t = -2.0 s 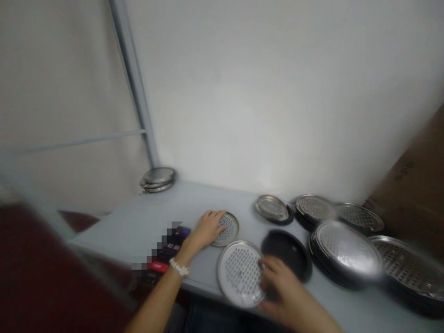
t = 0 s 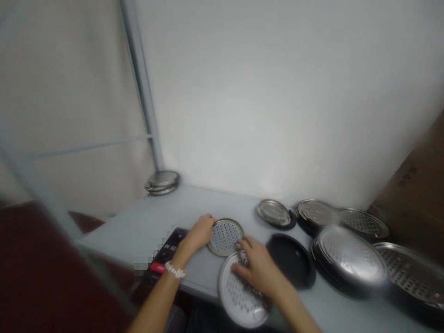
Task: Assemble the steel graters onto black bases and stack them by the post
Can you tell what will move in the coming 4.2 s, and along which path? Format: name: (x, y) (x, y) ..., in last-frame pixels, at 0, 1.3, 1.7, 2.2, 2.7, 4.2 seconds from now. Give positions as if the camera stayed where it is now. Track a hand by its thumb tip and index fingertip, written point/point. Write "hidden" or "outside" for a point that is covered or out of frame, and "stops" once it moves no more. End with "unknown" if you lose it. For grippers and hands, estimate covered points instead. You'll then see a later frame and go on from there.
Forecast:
shiny round steel grater: (243, 290) (239, 293) (238, 293) (238, 291) (238, 289) (235, 252)
round grater with brass-colored rim: hidden (226, 237) (226, 237) (226, 237) (227, 236) (222, 217)
right hand: (236, 268)/(237, 243) (232, 264)/(234, 249) (232, 264)/(235, 247) (233, 263)/(235, 250) (234, 261)/(236, 246) (278, 271)/(272, 263)

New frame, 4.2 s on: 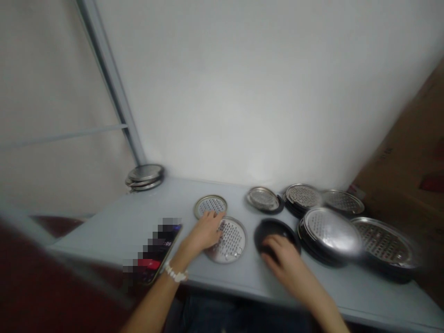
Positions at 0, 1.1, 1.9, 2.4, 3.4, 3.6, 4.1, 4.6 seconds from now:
shiny round steel grater: (225, 240) (237, 206) (251, 236) (267, 225) (269, 211) (272, 216) (272, 229) (276, 236)
round grater with brass-colored rim: (210, 208) (210, 208) (210, 208) (215, 205) (265, 222) (266, 225) (268, 233) hidden
round black base: (277, 240) (276, 242) (283, 255) stops
left hand: (220, 231)/(226, 215) (230, 211)/(226, 206) (227, 216)/(225, 217) (212, 210)/(214, 213) (253, 229)/(256, 232) (255, 234)/(258, 235) (252, 224)/(246, 206) (264, 235)/(256, 219)
right hand: (267, 253)/(261, 246) (274, 244)/(273, 231) (269, 235)/(270, 240) (284, 230)/(284, 233) (297, 228)/(292, 218) (298, 223)/(296, 218) (288, 223)/(284, 217) (290, 223)/(290, 219)

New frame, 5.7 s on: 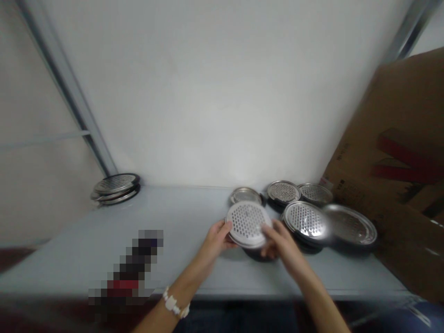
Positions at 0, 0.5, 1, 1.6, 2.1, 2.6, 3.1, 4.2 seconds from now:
shiny round steel grater: (248, 225) (250, 223) (250, 225) (239, 237) (242, 239) (242, 240) (247, 240) (247, 240)
round black base: (258, 254) (258, 254) (258, 254) (265, 239) (260, 234) (259, 236) (258, 239) (253, 241)
left hand: (236, 222)/(238, 226) (242, 229)/(242, 223) (243, 227)/(243, 234) (230, 223)/(228, 231) (236, 240)/(233, 224) (240, 266)/(236, 227) (245, 273)/(241, 227) (241, 262)/(239, 228)
right hand: (263, 223)/(262, 222) (256, 227)/(258, 227) (257, 229)/(259, 227) (275, 227)/(272, 223) (267, 233)/(265, 223) (263, 234)/(263, 225) (267, 233)/(261, 228) (269, 234)/(262, 229)

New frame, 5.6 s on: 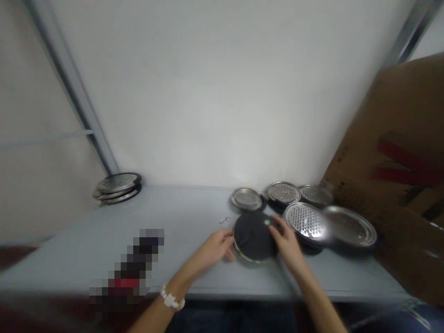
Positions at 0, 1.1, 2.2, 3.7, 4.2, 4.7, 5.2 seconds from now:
round black base: (255, 237) (250, 259) stops
tiny metal clip: (224, 221) (224, 221) (258, 227) (247, 245) (249, 239) stops
left hand: (237, 237)/(240, 239) (218, 230)/(217, 230) (237, 215)/(236, 216) (252, 241)/(246, 249) (253, 241)/(250, 244) (255, 240)/(246, 240) (252, 233)/(242, 230)
right hand: (269, 225)/(269, 216) (264, 230)/(260, 222) (262, 231)/(256, 232) (249, 246)/(251, 241) (252, 249)/(244, 248) (253, 247)/(247, 251) (253, 248)/(246, 251)

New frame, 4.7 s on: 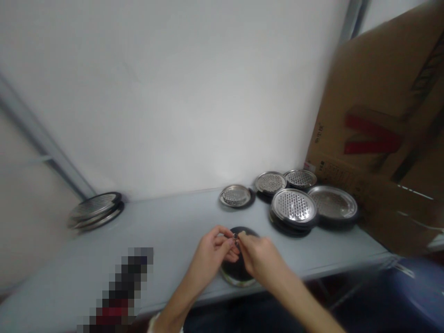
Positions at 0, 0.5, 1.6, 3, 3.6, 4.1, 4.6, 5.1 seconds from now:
shiny round steel grater: hidden hidden hidden (152, 206) (117, 205) (85, 204) stops
round black base: (239, 257) (239, 257) (240, 252) (163, 200) (136, 198) (112, 196) stops
small round steel grater: (235, 195) (235, 195) (235, 195) (235, 195) (235, 195) (235, 195) (235, 195) (195, 207)
tiny metal clip: (235, 238) (233, 236) (239, 275) hidden hidden hidden hidden hidden
left hand: (240, 238)/(233, 238) (234, 231)/(227, 230) (233, 274)/(236, 283) (131, 210)/(131, 213) unknown
right hand: (242, 244)/(237, 249) (242, 245)/(236, 250) (246, 280)/(239, 285) (262, 281)/(255, 270) (261, 282)/(256, 273) (260, 277)/(254, 271) (261, 273)/(252, 270) (250, 247)/(242, 236)

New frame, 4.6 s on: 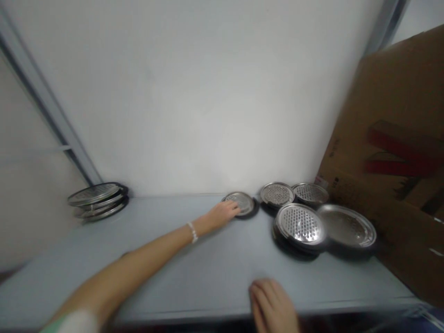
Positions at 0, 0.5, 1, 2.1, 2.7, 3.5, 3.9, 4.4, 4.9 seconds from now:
small round steel grater: (238, 203) (195, 211) (187, 224) (190, 224) (190, 230) (190, 231) (201, 230) (226, 249) (224, 254)
plain round steel plate: hidden (240, 202) (235, 211) (221, 262) (218, 270) (224, 271) (227, 256) (233, 241) (228, 251)
small round black base: (253, 209) (253, 209) (246, 215) (238, 241) (224, 243) (224, 243) (224, 243) (224, 243) (237, 245)
left hand: (234, 213)/(237, 215) (196, 223)/(203, 224) (199, 241)/(202, 232) (195, 234)/(195, 226) (190, 240)/(191, 229) (195, 242)/(191, 220) (206, 241)/(203, 214) (226, 255)/(226, 228) (206, 239)/(214, 232)
right hand: (257, 296)/(248, 291) (248, 263)/(241, 249) (237, 225)/(237, 224) (257, 239)/(252, 236) (239, 256)/(234, 249) (245, 252)/(237, 246) (247, 240)/(248, 231) (247, 238)/(249, 230) (255, 241)/(249, 231)

